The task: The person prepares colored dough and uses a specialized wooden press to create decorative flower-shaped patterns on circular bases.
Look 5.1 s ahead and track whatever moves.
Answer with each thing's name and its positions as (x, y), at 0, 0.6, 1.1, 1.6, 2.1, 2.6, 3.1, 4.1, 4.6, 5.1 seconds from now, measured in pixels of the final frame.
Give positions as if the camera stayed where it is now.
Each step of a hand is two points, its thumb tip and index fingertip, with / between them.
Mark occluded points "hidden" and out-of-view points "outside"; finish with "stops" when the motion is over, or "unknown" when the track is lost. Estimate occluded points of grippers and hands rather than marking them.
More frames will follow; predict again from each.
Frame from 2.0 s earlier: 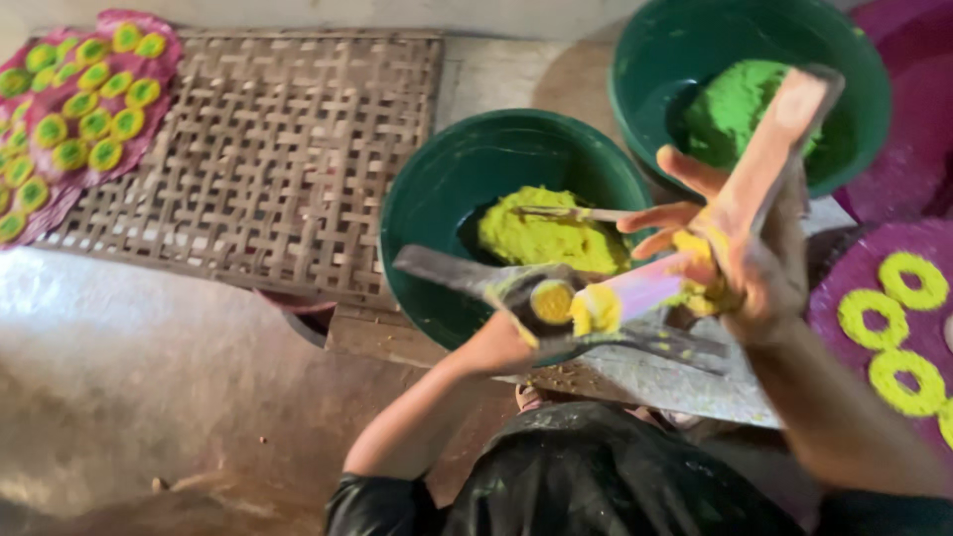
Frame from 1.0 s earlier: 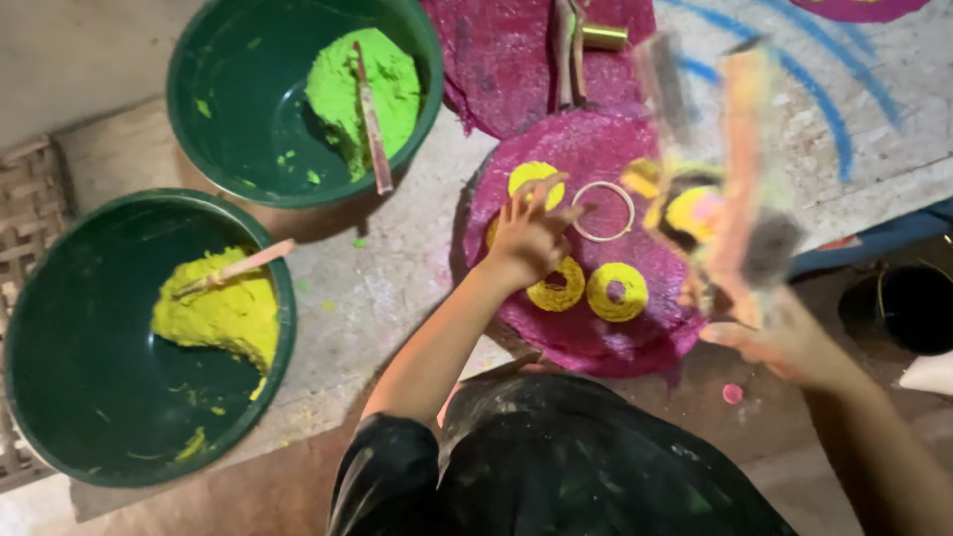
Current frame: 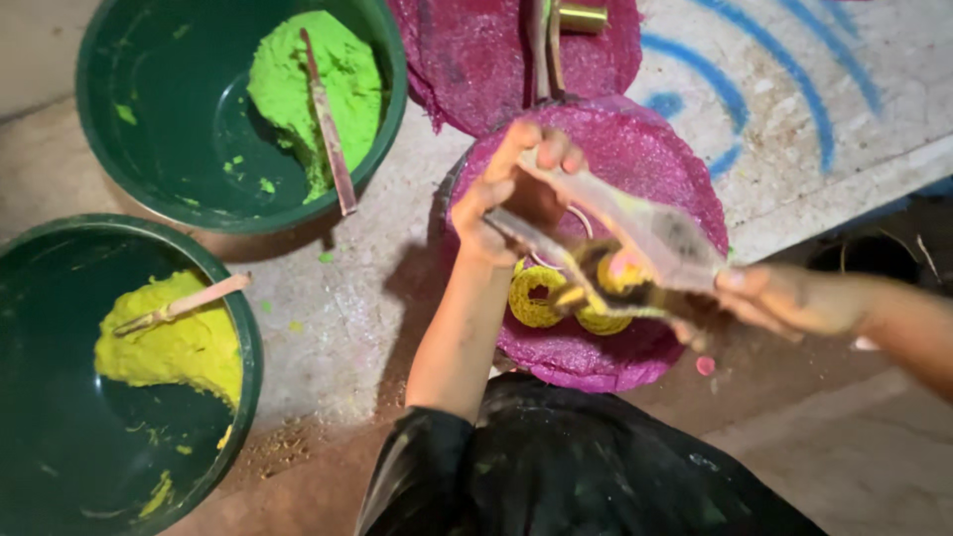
wooden dough press with brass nozzle, yellow-stained: (625, 261) (558, 211) (575, 198) (598, 225) (782, 224) (835, 259) (681, 262) (642, 198) (668, 197) (800, 204)
thin pale ring mold: (566, 231) (566, 231) (566, 231) (566, 231) (593, 242) (654, 238) (644, 241) (627, 245) (627, 245) (634, 237)
left hand: (491, 188)/(526, 145) (423, 146)/(435, 139) (455, 130)/(471, 133) (483, 153)/(506, 145) (581, 283)/(566, 191) (624, 282)/(631, 224) (575, 161)/(647, 133) (520, 114)/(546, 130) (558, 134)/(588, 130) (635, 272)/(623, 184)
right hand: (708, 277)/(675, 313) (624, 217)/(620, 274) (635, 217)/(656, 259) (656, 238)/(673, 295) (894, 274)/(762, 234) (926, 331)/(800, 281) (740, 287)/(712, 330) (691, 222)/(696, 238) (734, 221)/(738, 238) (866, 254)/(790, 273)

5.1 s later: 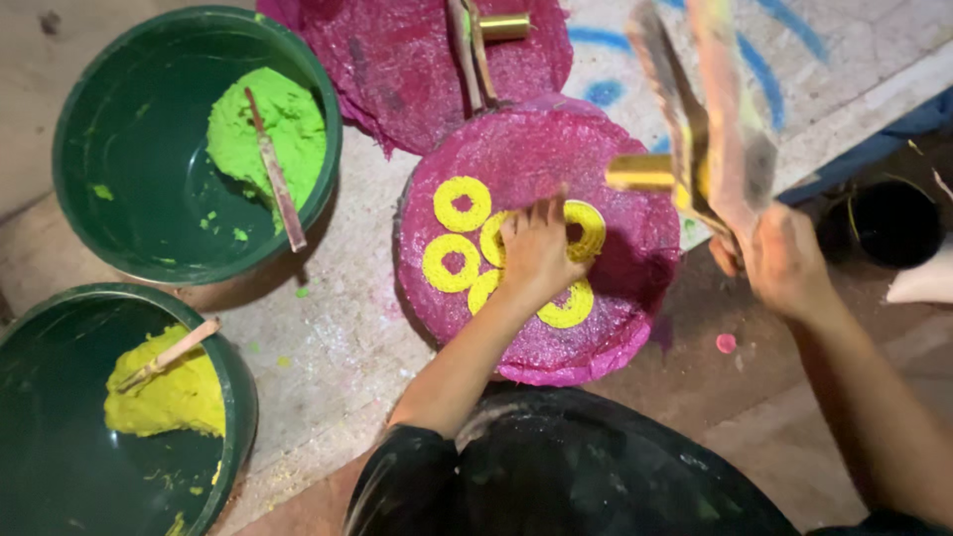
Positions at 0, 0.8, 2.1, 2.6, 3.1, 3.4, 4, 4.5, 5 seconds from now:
wooden dough press with brass nozzle, yellow-stained: (715, 171) (657, 205) (20, 468) outside outside outside outside outside (51, 439)
thin pale ring mold: (575, 231) (524, 166) stops
wooden spatula with yellow dough: (168, 354) (168, 354) (168, 354) (201, 375) (200, 462) (218, 421) (239, 394) (260, 400) (147, 395)
left hand: (589, 264)/(558, 181) (558, 264)/(535, 173) (80, 501)/(82, 469) (4, 510)/outside (11, 508)/outside (1, 518)/outside outside outside (84, 458)/(22, 416)
right hand: (780, 209)/(726, 240) (690, 287)/(679, 262) outside (201, 336)/(215, 337) (199, 444)/(212, 445) (217, 433)/(211, 427) (224, 404)/(228, 401) (259, 391)/(266, 393) (103, 425)/(135, 409)

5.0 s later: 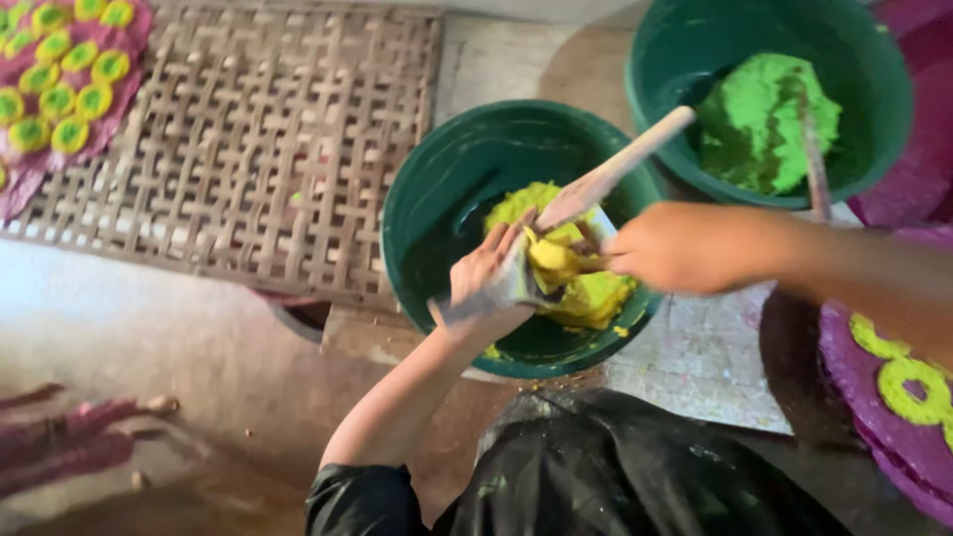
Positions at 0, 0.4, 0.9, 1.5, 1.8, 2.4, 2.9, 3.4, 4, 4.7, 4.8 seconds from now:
wooden dough press with brass nozzle, yellow-stained: (536, 246) (529, 231) (572, 232) (546, 158) (549, 160) (770, 292) (867, 433) outside outside outside outside
wooden spatula with yellow dough: (581, 262) (614, 252) (614, 259) (606, 219) (587, 234) (576, 268) stops
round tray covered in pink mesh: (898, 380) (898, 380) (898, 380) (898, 380) (898, 380) (898, 380) (898, 380) (898, 380) (860, 347) outside outside
left hand: (540, 277)/(536, 214) (552, 249)/(552, 206) (581, 244)/(584, 207) (561, 191)/(547, 120) (555, 196)/(520, 112) (668, 347)/(689, 325) (832, 456)/(855, 410) outside (819, 230)/(826, 223) (904, 360)/(927, 325) (903, 336)/(884, 298)
right hand: (610, 273)/(626, 277) (761, 286)/(714, 253) (677, 288)/(667, 266) (649, 267)/(638, 234) (623, 276)/(618, 239) outside/(933, 138) outside outside outside outside outside

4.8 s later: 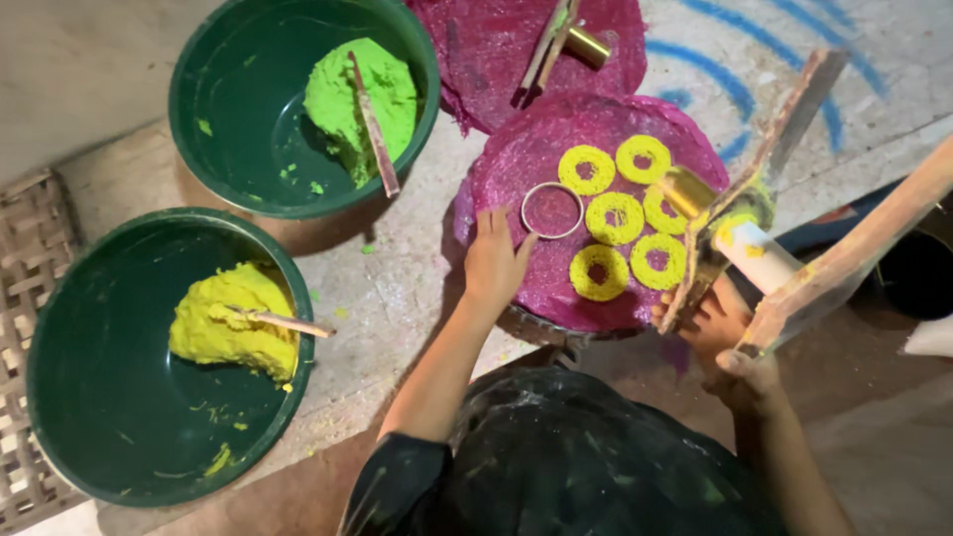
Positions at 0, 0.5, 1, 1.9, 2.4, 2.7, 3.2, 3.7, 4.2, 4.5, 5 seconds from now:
wooden dough press with brass nozzle, yellow-stained: (759, 253) (764, 259) (578, 283) (530, 236) (541, 229) (523, 236) (683, 233) (741, 237) (650, 229) (569, 196) (543, 183)
thin pale ring mold: (552, 211) (537, 249) (527, 272) (527, 272) (527, 272) (527, 272) (537, 265) (534, 222) (514, 200) stops
left hand: (533, 237)/(508, 212) (517, 245)/(511, 237) (437, 189)/(503, 139) (402, 183)/(415, 176) (428, 168)/(446, 165) (407, 171)/(428, 173) (547, 279)/(522, 214) (543, 262)/(517, 191) (513, 167)/(536, 129) (431, 118)/(470, 117) (432, 142)/(448, 142)
right hand: (724, 364)/(695, 272) (720, 362)/(698, 279) (680, 320)/(636, 335) (593, 249)/(593, 267) (588, 246)/(610, 283) (575, 254)/(578, 284) (771, 266)/(698, 294) (814, 296)/(699, 291) (717, 262)/(656, 287) (631, 194)/(625, 253) (580, 182)/(603, 222)

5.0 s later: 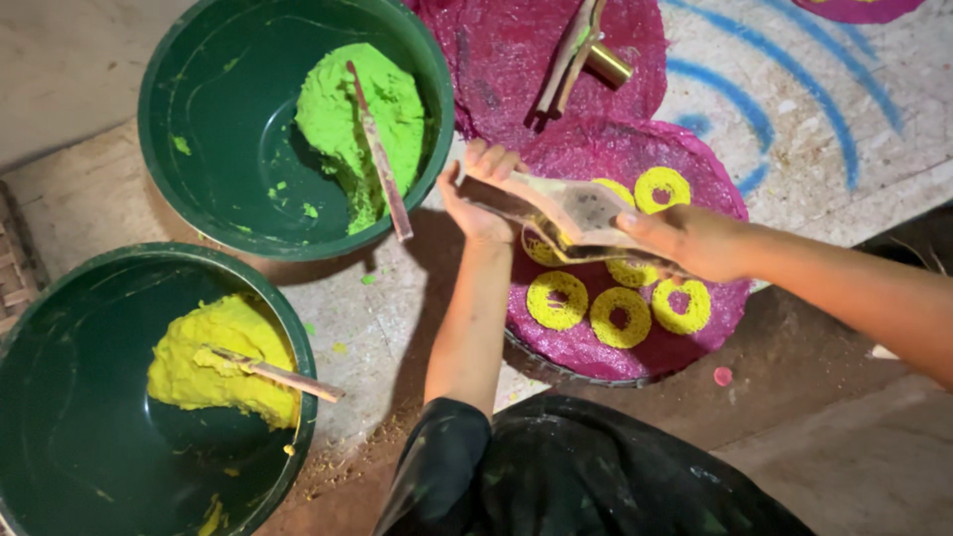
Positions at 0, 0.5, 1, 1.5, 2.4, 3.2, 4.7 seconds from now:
wooden dough press with brass nozzle, yellow-stained: (576, 216) (555, 206) (710, 187) (810, 247) (812, 259) (808, 296) (888, 329)
thin pale ring mold: (549, 238) (549, 238) (563, 237) (550, 185) (530, 244) (529, 266) (541, 283)
left hand: (453, 163)/(472, 164) (432, 139)/(456, 146) (578, 224)/(540, 184) (560, 211)/(516, 140) (506, 287)/(484, 241) (555, 287)/(537, 265) (551, 303)/(559, 293)
right hand: (621, 220)/(636, 257) (603, 216)/(618, 255) (792, 220)/(731, 259) (863, 322)/(770, 297) (863, 332)/(768, 285) (854, 364)/(777, 333) (876, 389)/(823, 335)

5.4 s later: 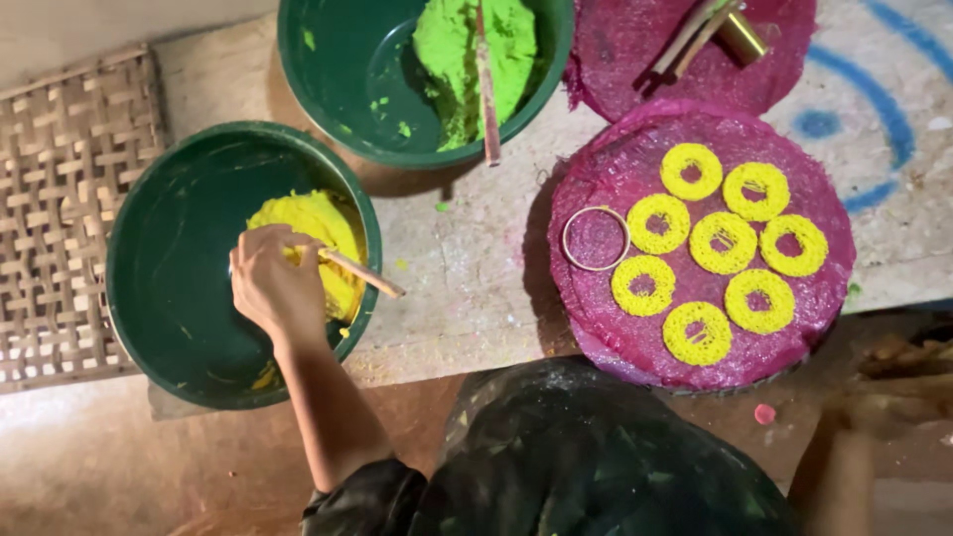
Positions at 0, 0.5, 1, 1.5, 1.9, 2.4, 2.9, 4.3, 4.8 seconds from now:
wooden dough press with brass nozzle, yellow-stained: (908, 372) outside (742, 236) (587, 204) (600, 207) (583, 208) (752, 140) (615, 11) (615, 11)
wooden dough press with brass nozzle: (706, 27) (706, 27) (706, 27) (706, 27) (706, 27) (706, 27) (706, 27) outside (516, 317)
thin pale ring mold: (596, 238) (598, 238) (591, 234) (591, 234) (591, 234) (591, 234) (590, 228) (471, 289) hidden
left hand: (306, 252)/(305, 245) (573, 231)/(575, 210) (572, 179)/(603, 142) (454, 134)/(501, 145) (490, 152)/(520, 166) (470, 143)/(499, 161) (604, 261)/(570, 173) (523, 304)/(503, 270) (563, 349)/(560, 356)
right hand: outside/(915, 332) outside/(900, 310) (811, 304)/(738, 300) (647, 211)/(670, 252) (656, 216)/(678, 238) (637, 222)/(640, 224) (834, 185)/(790, 223) outside (618, 359)/(605, 290)

